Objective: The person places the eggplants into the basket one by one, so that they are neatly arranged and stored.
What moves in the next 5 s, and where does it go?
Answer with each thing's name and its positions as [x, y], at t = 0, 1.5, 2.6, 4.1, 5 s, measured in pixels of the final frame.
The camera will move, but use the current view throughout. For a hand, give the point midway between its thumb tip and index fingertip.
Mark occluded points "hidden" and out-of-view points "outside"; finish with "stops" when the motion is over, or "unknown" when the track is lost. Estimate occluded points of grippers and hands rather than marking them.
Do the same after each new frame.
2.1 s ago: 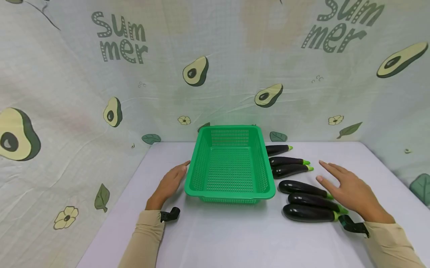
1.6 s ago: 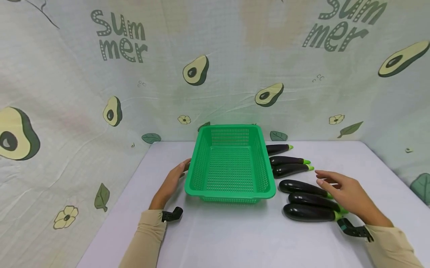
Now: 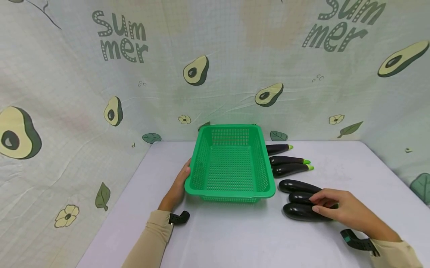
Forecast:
dark purple eggplant: [310, 213] [304, 213] [311, 200] [314, 190] [300, 173]
right hand: [316, 207] [306, 215] [318, 196] [321, 184] [306, 168]

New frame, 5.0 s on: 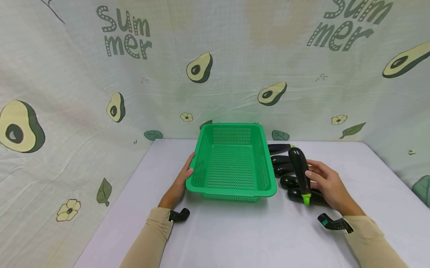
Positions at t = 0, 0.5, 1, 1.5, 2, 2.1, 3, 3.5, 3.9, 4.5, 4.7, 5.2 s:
dark purple eggplant: [302, 173] [297, 166] [289, 163] [287, 160] [284, 157] [283, 156] [275, 153] [271, 149] [264, 147] [256, 145] [252, 146] [243, 150]
right hand: [308, 168] [305, 161] [297, 157] [295, 154] [291, 151] [290, 151] [282, 148] [277, 144] [270, 141] [260, 140] [256, 141] [245, 145]

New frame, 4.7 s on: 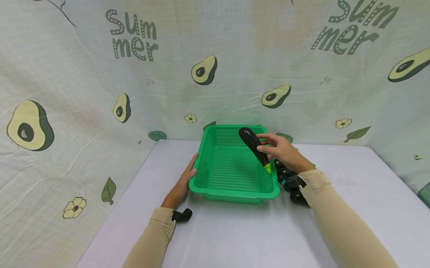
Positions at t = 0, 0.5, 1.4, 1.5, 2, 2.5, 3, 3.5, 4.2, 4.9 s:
dark purple eggplant: [255, 148] [246, 152] [239, 159] [238, 159] [235, 166] [234, 169] [232, 172] [230, 175] [230, 180] [231, 182]
right hand: [259, 143] [248, 146] [240, 155] [239, 155] [235, 162] [233, 167] [231, 170] [229, 173] [229, 179] [229, 181]

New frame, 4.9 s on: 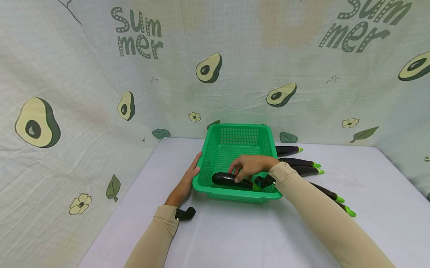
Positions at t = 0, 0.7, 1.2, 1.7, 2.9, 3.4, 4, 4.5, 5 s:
right hand: [233, 180] [233, 181] [233, 181] [234, 173] [272, 158] [285, 161] [303, 171] [313, 180] [320, 185]

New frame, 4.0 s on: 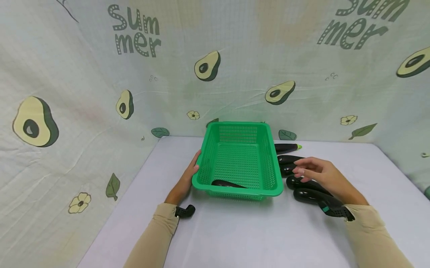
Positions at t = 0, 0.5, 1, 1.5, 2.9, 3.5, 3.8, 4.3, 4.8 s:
right hand: [301, 168] [311, 177] [319, 182] [321, 185] [316, 194] [317, 195] [318, 193] [317, 193] [317, 189]

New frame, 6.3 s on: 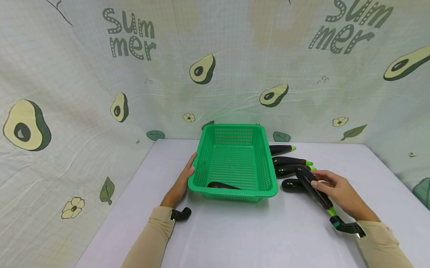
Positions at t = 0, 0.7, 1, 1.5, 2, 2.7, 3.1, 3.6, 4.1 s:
dark purple eggplant: [315, 189] [315, 185] [311, 184] [304, 176] [296, 171] [289, 164] [280, 159] [276, 157] [269, 156]
right hand: [316, 179] [316, 177] [313, 176] [307, 169] [299, 164] [292, 157] [283, 151] [279, 150] [272, 150]

